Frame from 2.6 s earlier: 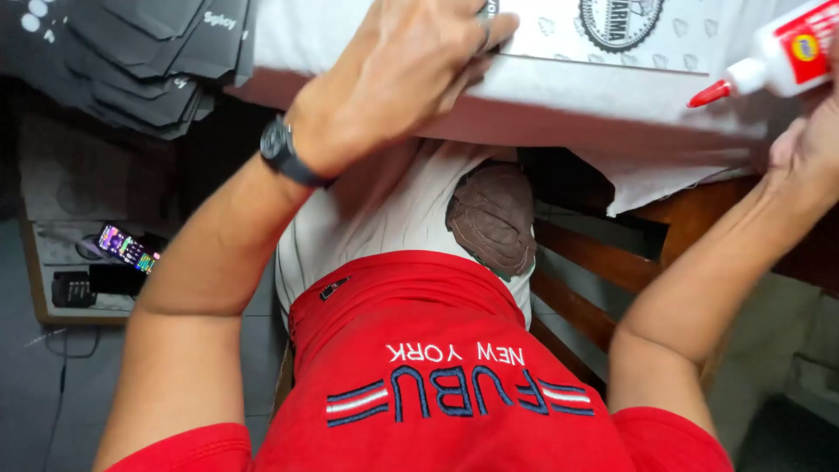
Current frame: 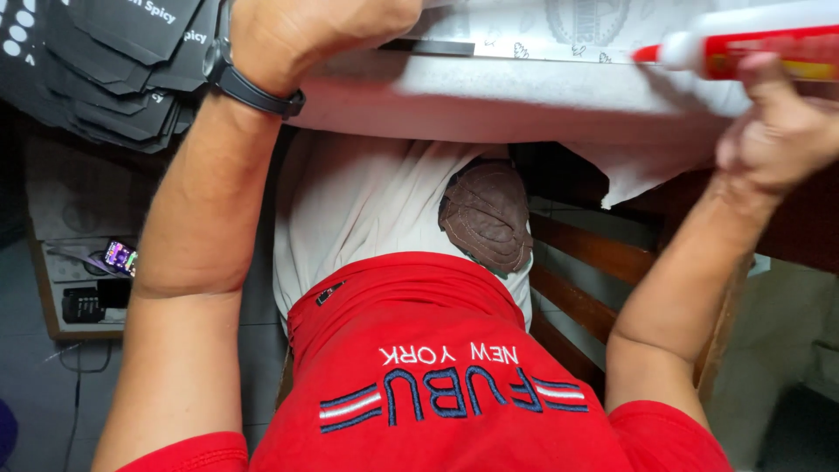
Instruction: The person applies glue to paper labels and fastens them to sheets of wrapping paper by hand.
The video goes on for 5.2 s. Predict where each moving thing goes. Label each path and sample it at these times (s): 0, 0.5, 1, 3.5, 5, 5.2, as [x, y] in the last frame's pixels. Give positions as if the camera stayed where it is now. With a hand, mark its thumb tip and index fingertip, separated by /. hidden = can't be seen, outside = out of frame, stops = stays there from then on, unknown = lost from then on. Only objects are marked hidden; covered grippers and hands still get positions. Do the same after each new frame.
white glue bottle with red label: [760, 46] [654, 34] [726, 17] [774, 12] stops
right hand: [746, 44]/[793, 31] [632, 48]/[758, 9] [701, 100]/[775, 28] outside [609, 67]/[618, 55] [619, 60]/[624, 56]

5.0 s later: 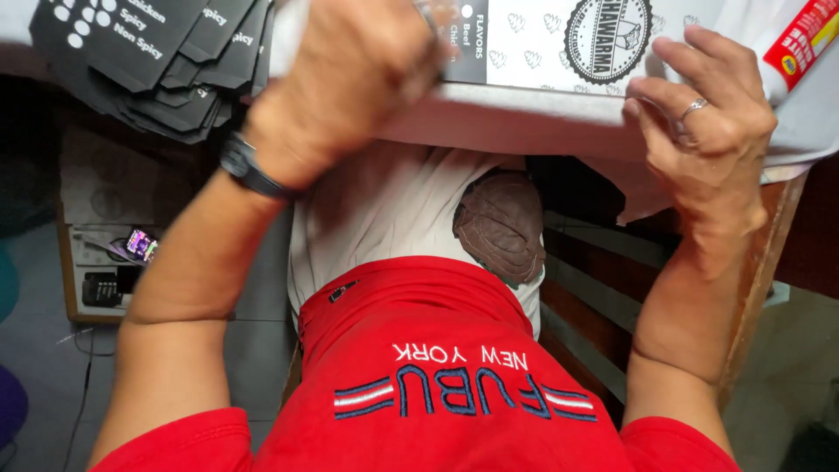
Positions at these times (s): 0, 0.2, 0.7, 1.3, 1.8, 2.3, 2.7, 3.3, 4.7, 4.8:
printed shawarma paper wrapper: [557, 42] [562, 40] [555, 28] [558, 35] [558, 31] [579, 15] [572, 18] [565, 24] [557, 30] [558, 31]
left hand: [417, 33]/[411, 31] [478, 61]/[448, 71] [454, 55]/[447, 71] [487, 50]/[465, 36] [528, 39]/[487, 52] [579, 62]/[574, 62] [560, 46]/[546, 58] [556, 47]/[540, 54] [564, 40]/[529, 52] [567, 43]/[525, 53]
right hand: [633, 85]/[643, 74] [644, 78]/[649, 75] [644, 71]/[647, 68] [657, 76]/[660, 105] [614, 80]/[612, 85] [617, 74]/[619, 72] [619, 80]/[621, 73] stops

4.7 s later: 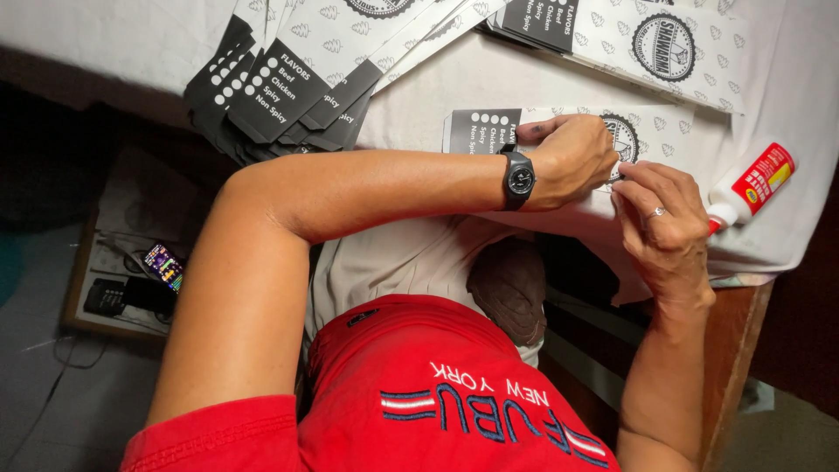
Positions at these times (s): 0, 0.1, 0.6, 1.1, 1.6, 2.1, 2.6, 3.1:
white glue bottle with red label: [756, 184] [756, 184] [757, 179] [794, 177] [821, 216] [701, 201] [755, 218] [535, 158]
printed shawarma paper wrapper: [574, 144] [575, 145] [576, 147] [579, 147] [570, 144] [594, 148] [571, 143] [560, 124]
left hand: [578, 152]/[550, 156] [580, 154]/[547, 155] [571, 139]/[534, 151] [585, 131]/[543, 154] [535, 185]/[511, 163] [549, 121]/[537, 119] [545, 98]/[511, 105] [556, 100]/[524, 108]
right hand: [618, 186]/[621, 185] [618, 189]/[621, 185] [740, 170]/[776, 172] [792, 165]/[810, 151] outside [692, 197]/[741, 206] [746, 212]/[798, 222] [528, 170]/[574, 154]

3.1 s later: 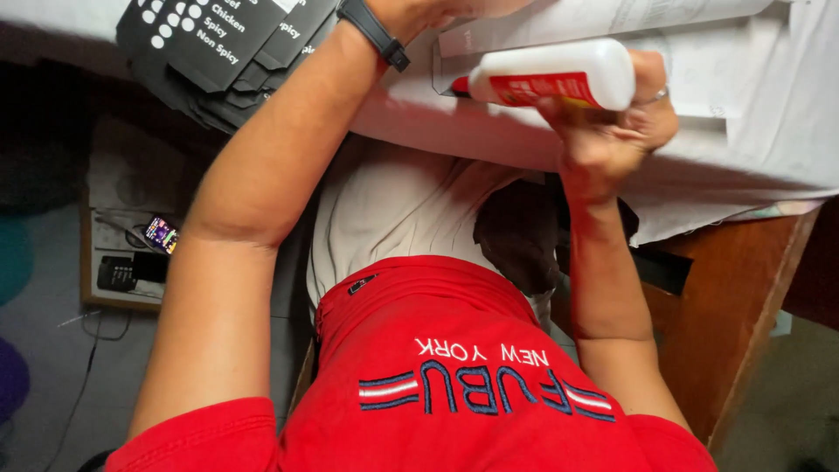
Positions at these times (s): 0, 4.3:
white glue bottle with red label: [548, 77] [756, 89]
left hand: outside/[531, 15] [524, 63]/[514, 64]
right hand: [540, 95]/[596, 68] [782, 131]/[827, 96]

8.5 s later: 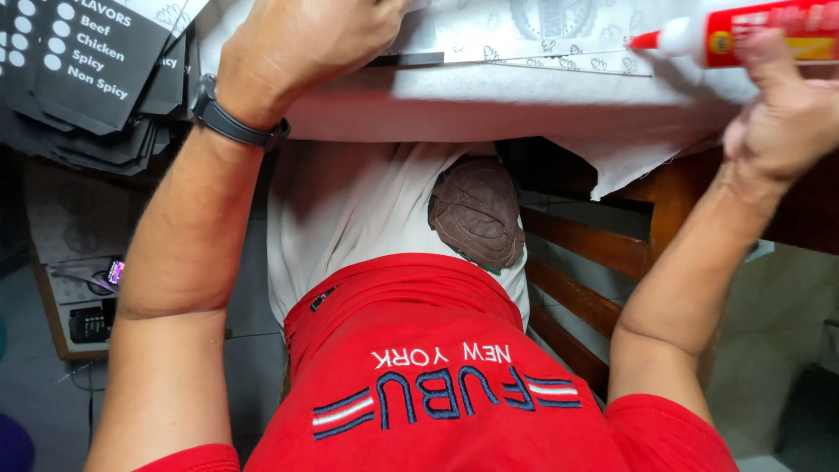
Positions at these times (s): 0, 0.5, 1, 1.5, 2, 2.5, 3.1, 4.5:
white glue bottle with red label: [760, 35] [617, 32] outside [725, 16] [725, 16] [725, 16] [725, 16] [719, 26]
right hand: [754, 20]/[797, 15] [600, 33]/outside [618, 45]/outside [628, 30]/[629, 39] [608, 39]/[603, 45] unknown

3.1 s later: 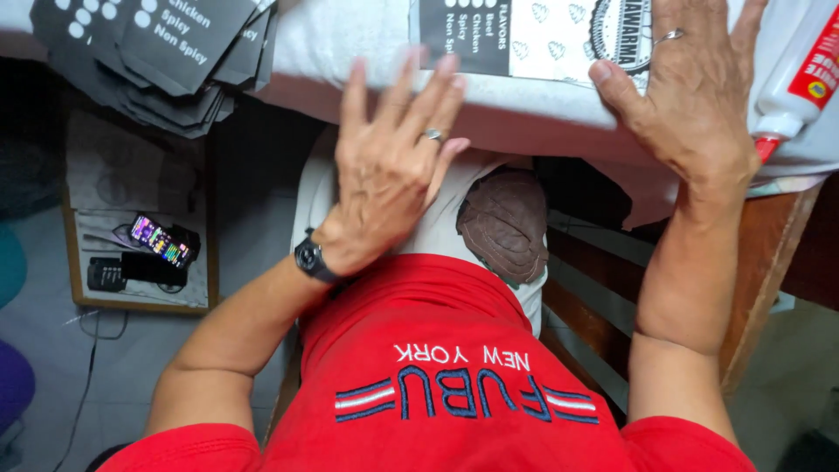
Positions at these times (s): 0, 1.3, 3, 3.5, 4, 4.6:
white glue bottle with red label: [806, 72] [799, 74] outside [576, 50] [830, 63] [808, 57]
printed shawarma paper wrapper: hidden [560, 44] hidden hidden [583, 52] [563, 43]
left hand: [468, 132]/[459, 77] outside unknown
right hand: [589, 63]/outside [809, 67]/outside outside [652, 50]/[662, 41] outside [675, 85]/[677, 96]

